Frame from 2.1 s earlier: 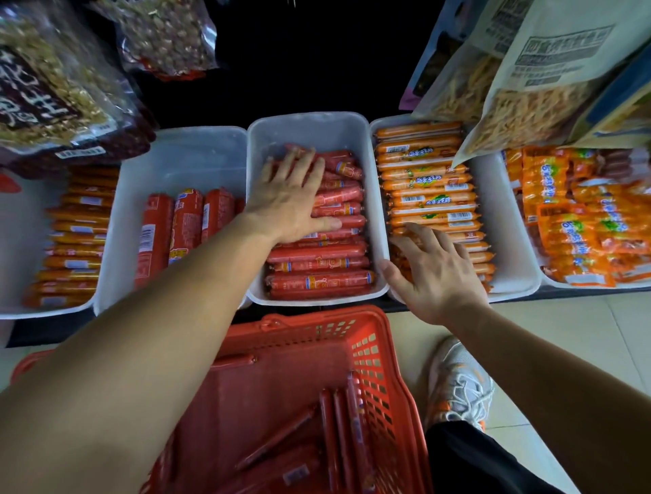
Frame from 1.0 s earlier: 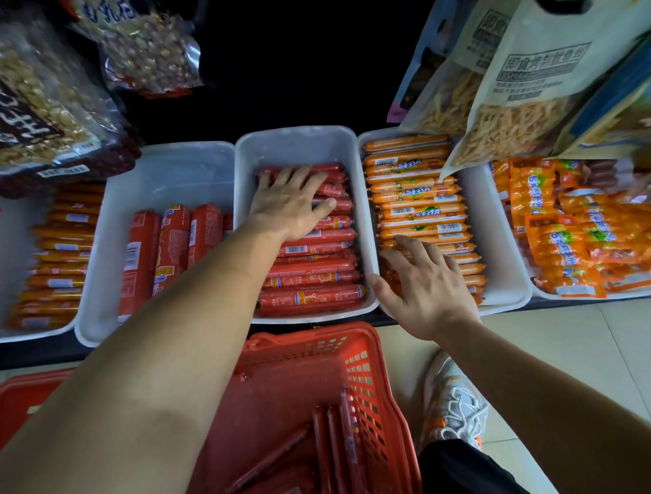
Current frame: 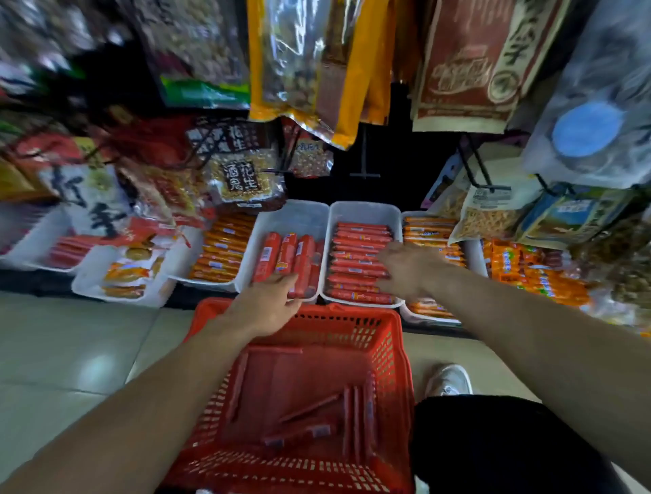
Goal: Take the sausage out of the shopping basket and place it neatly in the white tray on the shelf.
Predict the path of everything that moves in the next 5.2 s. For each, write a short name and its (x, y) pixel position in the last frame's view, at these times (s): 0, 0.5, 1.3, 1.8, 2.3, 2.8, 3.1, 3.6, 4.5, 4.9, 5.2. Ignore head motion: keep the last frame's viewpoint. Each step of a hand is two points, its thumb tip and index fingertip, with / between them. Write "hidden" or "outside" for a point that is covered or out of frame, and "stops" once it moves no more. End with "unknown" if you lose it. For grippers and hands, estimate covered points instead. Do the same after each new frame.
bunch of thin red sausages: (357, 421) (357, 421) (355, 402) (350, 404) (338, 408) (330, 391) (319, 395) (290, 362) (299, 369) (311, 363) (330, 324)
bunch of thin red sausages: (310, 407) (310, 407) (310, 407) (307, 404) (299, 400) (275, 378) (263, 375) (256, 372) (255, 377) (255, 364) (254, 337)
left hand: (299, 298)/(295, 269) (260, 400)/(258, 375) (292, 426)/(289, 393) (297, 397)/(284, 385) (297, 409)/(291, 394) (276, 390)/(265, 378) (260, 387)/(247, 376) (262, 388)/(241, 370) (262, 388)/(247, 375) (262, 377)/(256, 362) (265, 349)/(263, 335)
right hand: (374, 281)/(379, 258) (324, 384)/(331, 356) (331, 418)/(366, 386) (330, 408)/(365, 390) (323, 412)/(337, 400) (316, 393)/(328, 383) (312, 411)/(321, 383) (289, 375)/(288, 350) (295, 385)/(303, 372) (305, 386)/(316, 375) (323, 349)/(334, 335)

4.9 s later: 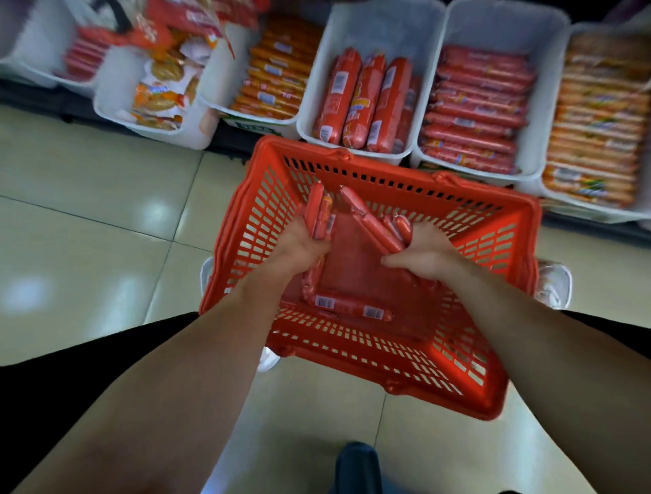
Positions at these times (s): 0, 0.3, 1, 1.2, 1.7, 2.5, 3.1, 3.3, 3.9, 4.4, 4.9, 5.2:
bunch of thin red sausages: (390, 237) (449, 188) (505, 115) (486, 123) (463, 128) (476, 127) hidden hidden hidden hidden hidden hidden
bunch of thin red sausages: (318, 229) (331, 195) (365, 116) (361, 125) (364, 127) (424, 90) (497, 103) (503, 103) (506, 100) hidden hidden hidden
thick red sausage: (350, 307) (350, 307) (350, 307) (350, 307) (350, 307) (350, 307) (350, 307) (350, 307) (350, 307) (350, 307) (344, 305) (373, 289)
left hand: (328, 244)/(321, 227) (349, 211)/(343, 192) (378, 143)/(367, 113) (383, 128)/(366, 103) (381, 126)/(365, 98) (428, 115)/(427, 74) (484, 127)/(488, 77) (499, 124)/(497, 73) (510, 95)/(511, 67) (321, 244)/(321, 233) (309, 267)/(302, 264) (315, 287)/(317, 282)
right hand: (382, 262)/(396, 252) (435, 222)/(453, 205) (518, 157)/(530, 136) (490, 151)/(498, 124) (459, 151)/(462, 121) (522, 137)/(529, 111) (529, 135)/(563, 109) (526, 136)/(571, 101) (524, 136)/(558, 102) (413, 231)/(419, 204) (342, 319)/(348, 292) (372, 309)/(385, 278)

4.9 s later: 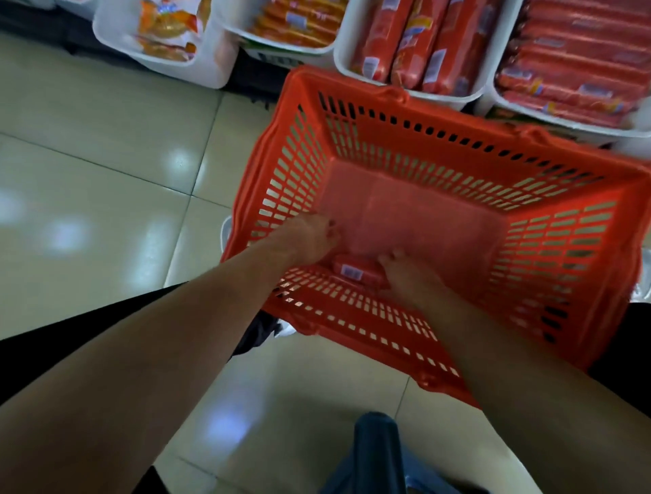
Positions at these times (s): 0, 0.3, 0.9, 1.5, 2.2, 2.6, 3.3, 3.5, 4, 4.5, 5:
thick red sausage: (374, 277) (407, 262) (426, 248) (459, 102) (493, 7) (503, 4) stops
thin red sausage: hidden (345, 279) (344, 285) (329, 155) (359, 42) outside (590, 36) (587, 42) hidden hidden hidden
left hand: (339, 234)/(330, 230) (344, 256)/(345, 251) (344, 289)/(345, 279) (317, 175)/(329, 155) (355, 75)/(356, 32) (576, 31)/outside (557, 76)/(565, 15) (559, 86)/(565, 17) (577, 77)/(552, 18) (576, 65)/(568, 31) (617, 32)/(543, 20)
right hand: (370, 292)/(379, 263) (405, 283)/(423, 250) (420, 267)/(441, 246) (450, 157)/(482, 101) (483, 67)/(511, 46) outside/(650, 127) (584, 73)/outside (592, 89)/(610, 17) (590, 91)/(616, 3) (583, 89)/(597, 9) (574, 98)/outside

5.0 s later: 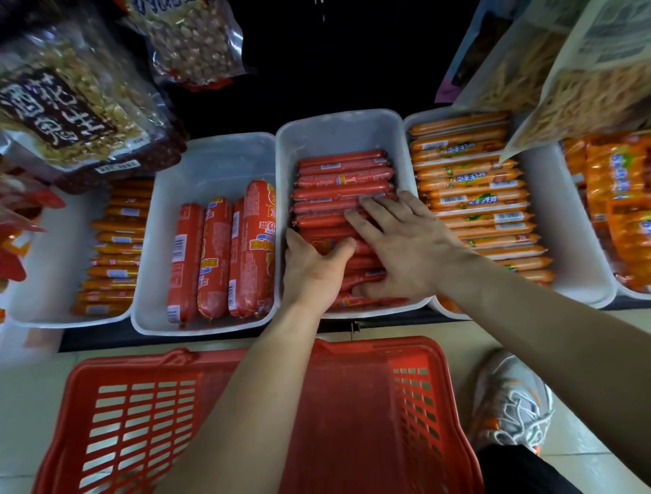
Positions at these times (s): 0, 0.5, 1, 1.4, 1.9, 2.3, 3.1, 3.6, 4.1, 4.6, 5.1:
left hand: (355, 235)/(310, 228) (347, 224)/(311, 219) (343, 206)/(316, 202) (330, 235)/(315, 206) (324, 235)/(307, 192) (347, 229)/(323, 188) (337, 204)/(317, 161) (340, 189)/(318, 147) (314, 255)/(322, 234) (304, 255)/(306, 227) (295, 252)/(293, 227)
right hand: (353, 289)/(350, 206) (352, 282)/(344, 204) (350, 237)/(333, 196) (349, 209)/(333, 174) (356, 254)/(342, 188) (358, 198)/(354, 146) (375, 171)/(366, 133) (363, 176)/(368, 145) (360, 295)/(347, 227) (350, 297)/(330, 246) (349, 298)/(336, 260)

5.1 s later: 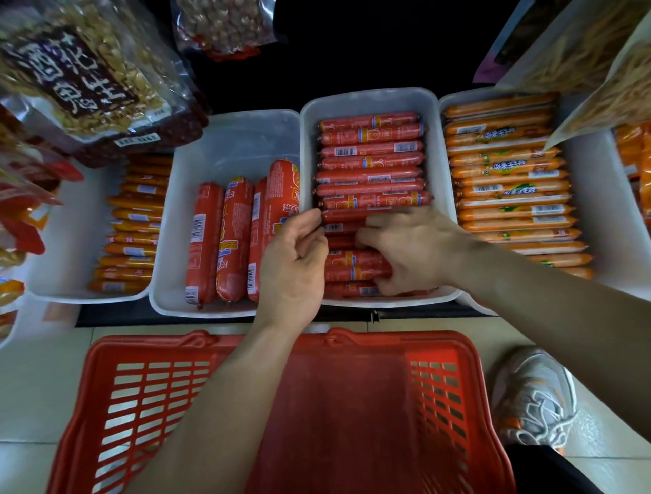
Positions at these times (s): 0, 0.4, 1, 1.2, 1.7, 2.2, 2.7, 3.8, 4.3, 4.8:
left hand: (319, 237)/(318, 211) (344, 258)/(356, 228) (355, 267)/(362, 225) (356, 250)/(359, 207) (364, 193)/(332, 170) (360, 176)/(352, 160) (350, 152)/(324, 131) (351, 128)/(343, 117) (359, 141)/(343, 124) (359, 129)/(325, 113)
right hand: (373, 288)/(360, 247) (375, 285)/(362, 237) (381, 280)/(371, 228) (383, 260)/(374, 215) (372, 177)/(364, 127) (381, 164)/(379, 119) (401, 134)/(402, 104) (394, 151)/(384, 107) (395, 166)/(366, 111) (396, 159)/(383, 112)

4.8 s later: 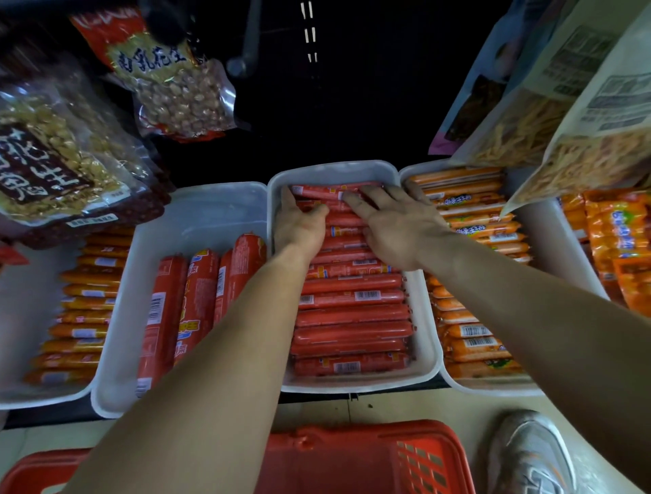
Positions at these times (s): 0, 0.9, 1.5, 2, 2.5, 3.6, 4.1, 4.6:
left hand: (325, 199)/(292, 184) (332, 221)/(300, 206) (326, 284)/(308, 256) (321, 304)/(305, 271) (336, 319)/(329, 289) (215, 320)/(229, 306) (218, 319)/(227, 303) (277, 277)/(287, 252)
right hand: (363, 226)/(347, 184) (357, 232)/(339, 185) (336, 255)/(329, 207) (332, 299)/(321, 243) (331, 322)/(324, 247) (305, 350)/(284, 364) (305, 358)/(287, 367) (320, 283)/(324, 221)

